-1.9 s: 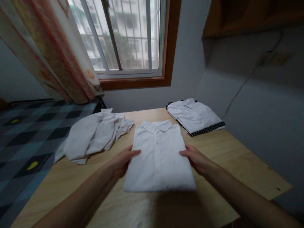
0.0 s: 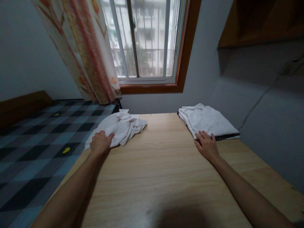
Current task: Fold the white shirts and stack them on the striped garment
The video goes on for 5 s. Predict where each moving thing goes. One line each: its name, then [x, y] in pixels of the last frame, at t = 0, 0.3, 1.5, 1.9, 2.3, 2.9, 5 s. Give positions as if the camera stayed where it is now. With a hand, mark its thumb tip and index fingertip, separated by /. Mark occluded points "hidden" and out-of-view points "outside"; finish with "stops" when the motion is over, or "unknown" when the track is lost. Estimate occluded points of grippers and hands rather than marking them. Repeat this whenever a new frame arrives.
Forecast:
white long-sleeved button-up shirt: [117, 129] [128, 136] [162, 122] [160, 144] [157, 148] [152, 132] [145, 152]
left hand: [113, 133]/[105, 132] [128, 133]/[129, 131] [93, 112]/[94, 110] [134, 139]/[131, 128] [138, 144]/[137, 144] [105, 119]/[99, 117] [102, 166]/[106, 170]
right hand: [196, 141]/[195, 134] [184, 144]/[184, 136] [222, 101]/[222, 100] [191, 148]/[190, 137] [184, 166]/[178, 157] [197, 113]/[200, 105] [201, 143]/[199, 146]

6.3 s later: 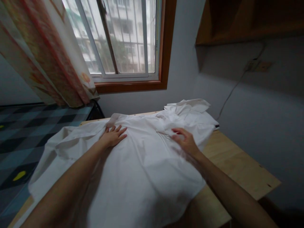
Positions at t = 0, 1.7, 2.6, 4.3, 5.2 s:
white long-sleeved button-up shirt: [133, 165] [125, 171] [127, 165] [135, 165] [136, 161]
left hand: [126, 135]/[125, 129] [174, 154]/[167, 140] [157, 224]/[171, 214] [154, 112]/[151, 115] [143, 116]/[140, 109]
right hand: [174, 136]/[171, 131] [177, 193]/[165, 178] [169, 93]/[169, 96] [176, 149]/[177, 138] [187, 151]/[183, 145]

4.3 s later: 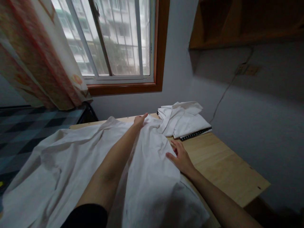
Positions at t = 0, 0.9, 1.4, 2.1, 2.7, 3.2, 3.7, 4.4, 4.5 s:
white long-sleeved button-up shirt: [126, 171] [127, 167] [125, 181] [127, 188] [140, 175] [143, 176] [140, 173] [141, 169] [141, 169]
left hand: [147, 115]/[144, 118] [136, 119]/[132, 112] [75, 170]/[56, 166] [49, 186]/[42, 200] outside/[145, 202] [116, 225]/[120, 186] [130, 130]/[129, 124] [121, 132]/[119, 129] [118, 131]/[116, 127]
right hand: [168, 153]/[170, 141] [179, 155]/[175, 149] [155, 161]/[149, 153] [85, 136]/[85, 134] [139, 137]/[138, 133] [138, 158]/[137, 145] [137, 161]/[136, 148] [132, 127]/[139, 122] [134, 127]/[139, 123]

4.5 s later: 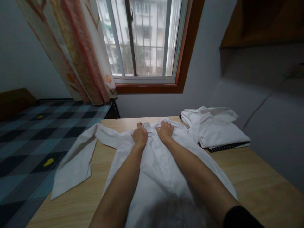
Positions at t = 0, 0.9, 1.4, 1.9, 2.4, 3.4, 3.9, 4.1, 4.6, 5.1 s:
left hand: [143, 129]/[141, 125] [147, 126]/[145, 127] [146, 126]/[147, 126] [155, 127]/[155, 127] [155, 126]/[155, 126] [157, 127]/[158, 127] [155, 128]/[158, 128] [156, 128]/[159, 128] [159, 128]/[159, 127] [157, 126]/[157, 126]
right hand: [157, 127]/[162, 124] [159, 130]/[158, 131] [161, 128]/[160, 128] [163, 127]/[161, 128] [164, 125]/[163, 124] [160, 128]/[158, 128] stops

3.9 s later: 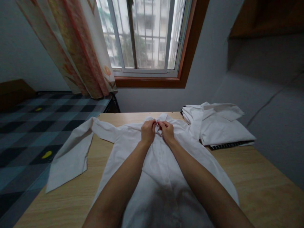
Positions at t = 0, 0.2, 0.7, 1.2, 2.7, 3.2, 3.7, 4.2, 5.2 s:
white long-sleeved button-up shirt: [163, 167] [163, 167] [164, 167] [163, 167] [162, 164] [162, 164] [163, 161] [162, 159] [162, 166]
left hand: [154, 123]/[157, 123] [155, 124]/[158, 123] [158, 123]/[158, 122] [156, 122]/[156, 121] [145, 126]/[145, 116] [151, 121]/[149, 127] [141, 119]/[141, 118] [147, 115]/[143, 107] [154, 125]/[150, 119]
right hand: [160, 122]/[157, 124] [158, 123]/[157, 124] [159, 124]/[158, 125] [159, 124]/[157, 125] [169, 123]/[172, 122] [163, 116]/[165, 115] [174, 115]/[172, 112] unknown

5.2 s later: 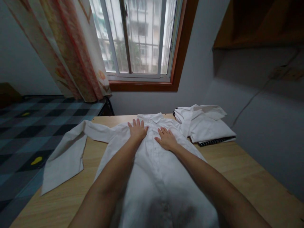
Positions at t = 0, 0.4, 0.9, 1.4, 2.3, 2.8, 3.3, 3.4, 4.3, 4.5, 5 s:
left hand: [148, 127]/[145, 121] [148, 135]/[149, 134] [150, 135]/[150, 136] [152, 133]/[152, 134] [152, 134]/[152, 136] stops

